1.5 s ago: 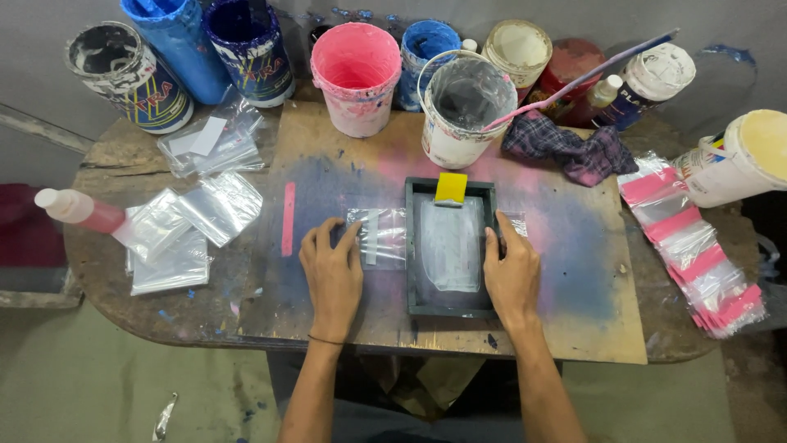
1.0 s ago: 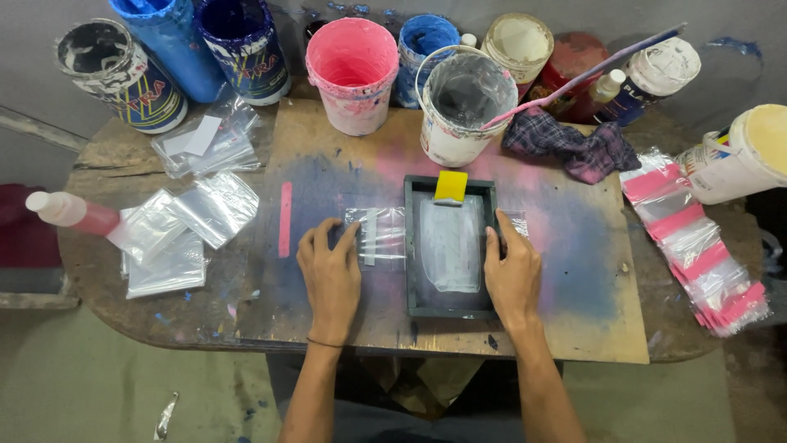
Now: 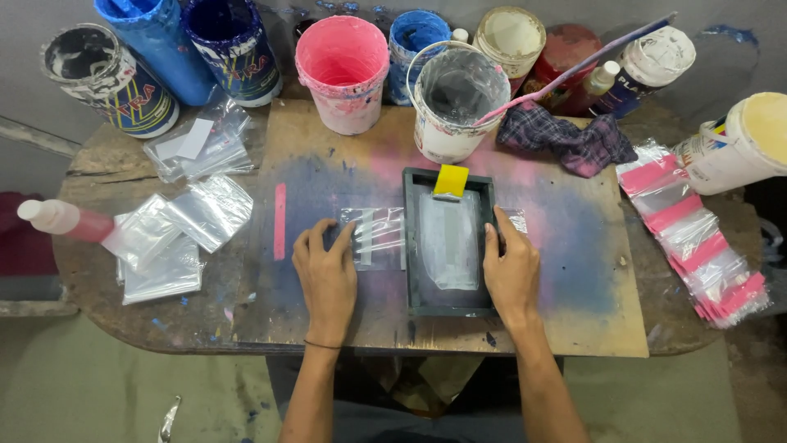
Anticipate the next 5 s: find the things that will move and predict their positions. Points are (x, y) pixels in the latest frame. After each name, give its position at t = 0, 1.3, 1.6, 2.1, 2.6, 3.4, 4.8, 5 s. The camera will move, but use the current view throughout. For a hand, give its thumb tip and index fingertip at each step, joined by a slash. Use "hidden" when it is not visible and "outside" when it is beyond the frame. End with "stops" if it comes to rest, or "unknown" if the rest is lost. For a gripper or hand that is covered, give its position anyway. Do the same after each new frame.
dark screen printing frame: (450, 242) (477, 242) (473, 245) (465, 274) (471, 331) (482, 249) stops
left hand: (343, 249)/(353, 227) (338, 248)/(348, 229) (337, 240)/(342, 228) (395, 273)/(396, 254) (420, 311)/(424, 297) (436, 279)/(438, 263) (448, 287)/(449, 266) (447, 287)/(448, 266)
right hand: (490, 227)/(495, 210) (516, 230)/(519, 214) (513, 232)/(517, 216) (507, 260)/(516, 234) (515, 320)/(530, 295) (522, 235)/(530, 211) stops

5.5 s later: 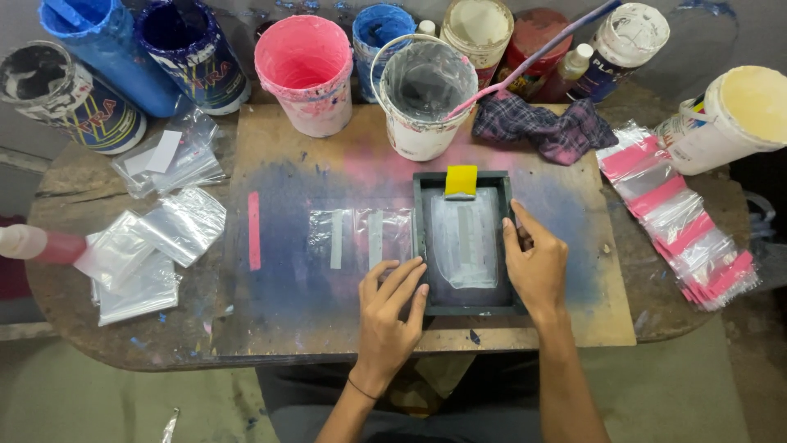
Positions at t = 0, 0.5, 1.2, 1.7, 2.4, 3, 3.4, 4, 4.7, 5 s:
yellow squeegee: (461, 181) (461, 181) (461, 181) (461, 181) (461, 181) (461, 181) (461, 181) (461, 181) (462, 204) (460, 215)
left hand: (424, 288)/(425, 266) (423, 288)/(426, 269) (463, 315)/(461, 295) (450, 313)/(467, 302) (452, 310)/(460, 304) (454, 312)/(461, 304) (450, 311)/(462, 303) (449, 313)/(466, 306) (458, 315)/(466, 309) (460, 315)/(466, 309)
right hand: (506, 226)/(514, 201) (505, 226)/(513, 201) (487, 187)/(480, 165) (518, 225)/(513, 209) (503, 245)/(507, 233) (503, 241)/(503, 234) (509, 241)/(508, 226) (483, 190)/(473, 166) (469, 207)/(462, 199) (473, 225)/(465, 214)

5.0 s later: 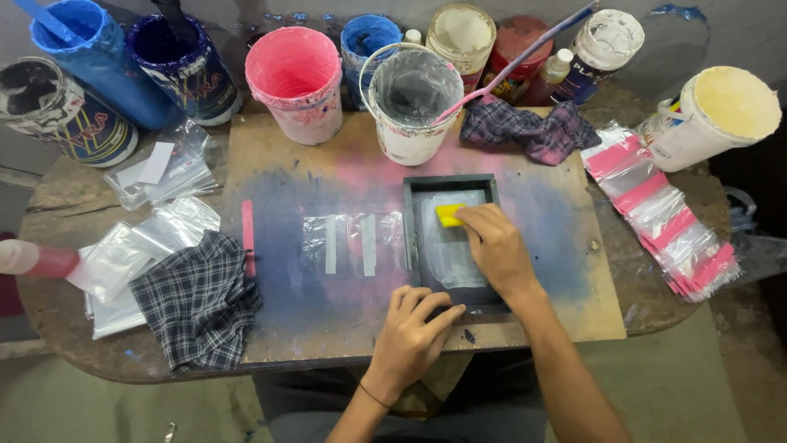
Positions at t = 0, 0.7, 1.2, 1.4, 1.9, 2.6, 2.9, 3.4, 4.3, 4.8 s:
yellow squeegee: (451, 215) (455, 255) (462, 237) (455, 204) (452, 211) (457, 273) (461, 226) (451, 208) (454, 244) (458, 273)
left hand: (454, 313)/(460, 308) (453, 314)/(458, 308) (466, 318)/(462, 309) (436, 259)/(445, 236) (417, 252)/(420, 218) stops
right hand: (465, 225)/(456, 215) (468, 273)/(459, 258) (473, 250)/(467, 234) (467, 212)/(458, 199) (470, 218)/(450, 212) (477, 277)/(453, 271) (475, 230)/(457, 224) (462, 209)/(449, 206) (465, 257)/(452, 248) (468, 289)/(453, 277)

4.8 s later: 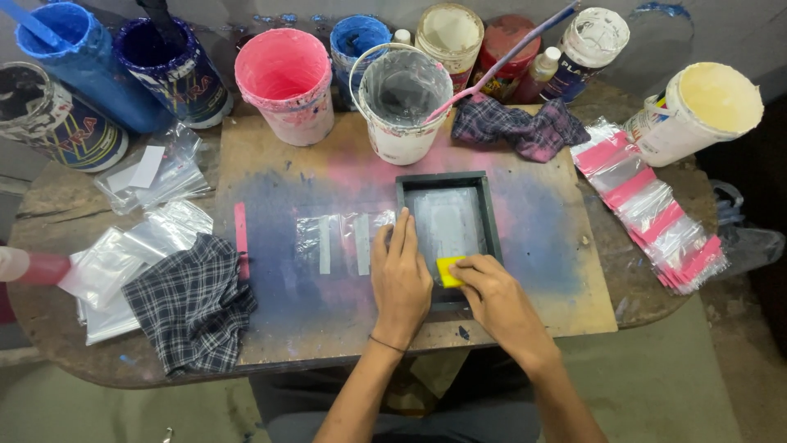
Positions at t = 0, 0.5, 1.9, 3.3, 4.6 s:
yellow squeegee: (451, 271) (436, 193) (444, 195) (449, 200) (453, 262)
right hand: (461, 287)/(446, 275) (445, 198)/(434, 192) (460, 190)/(444, 192) (459, 200)/(447, 198) (463, 276)/(449, 265)

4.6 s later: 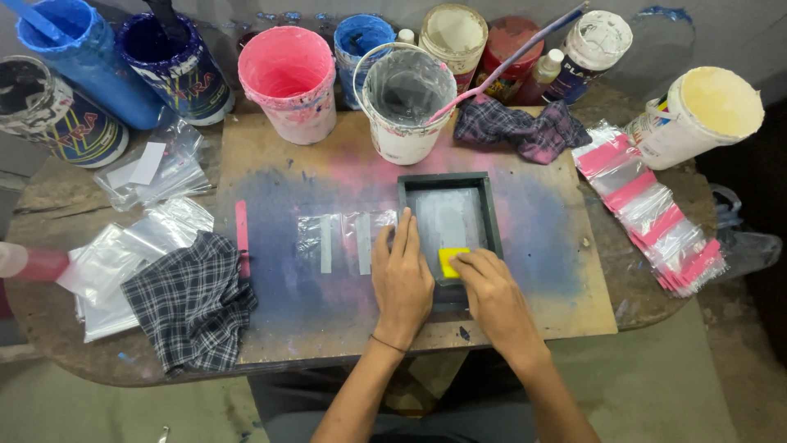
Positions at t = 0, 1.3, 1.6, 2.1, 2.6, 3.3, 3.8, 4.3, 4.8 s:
yellow squeegee: (454, 262) (452, 264) (456, 256) (445, 205) (447, 242) (460, 248) (437, 210) (454, 278) (453, 202)
right hand: (464, 276)/(450, 265) (468, 273)/(448, 267) (471, 259)/(452, 253) (460, 207)/(446, 201) (460, 255)/(446, 246) (469, 254)/(459, 248) (449, 212)/(435, 211) (471, 281)/(452, 276) (468, 204)/(450, 200)

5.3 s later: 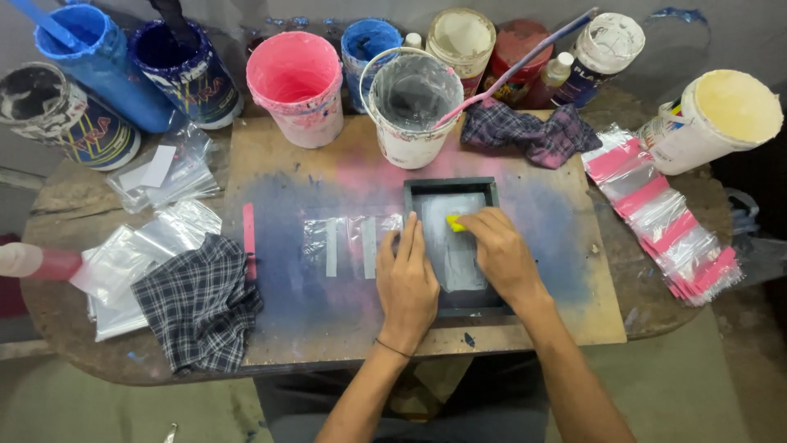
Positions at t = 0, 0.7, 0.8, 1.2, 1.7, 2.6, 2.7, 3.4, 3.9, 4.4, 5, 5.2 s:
yellow squeegee: (457, 223) (459, 266) (457, 243) (447, 205) (453, 228) (462, 237) (459, 215) (458, 265) (455, 223) (446, 221) (448, 264) (457, 267)
right hand: (476, 225)/(455, 222) (471, 277)/(457, 263) (468, 246)/(454, 240) (459, 205)/(446, 202) (468, 236)/(449, 230) (474, 244)/(460, 235) (470, 218)/(456, 211) (480, 277)/(454, 266) (468, 227)/(454, 222) (462, 223)/(443, 221) (470, 269)/(445, 262) (476, 271)/(455, 266)

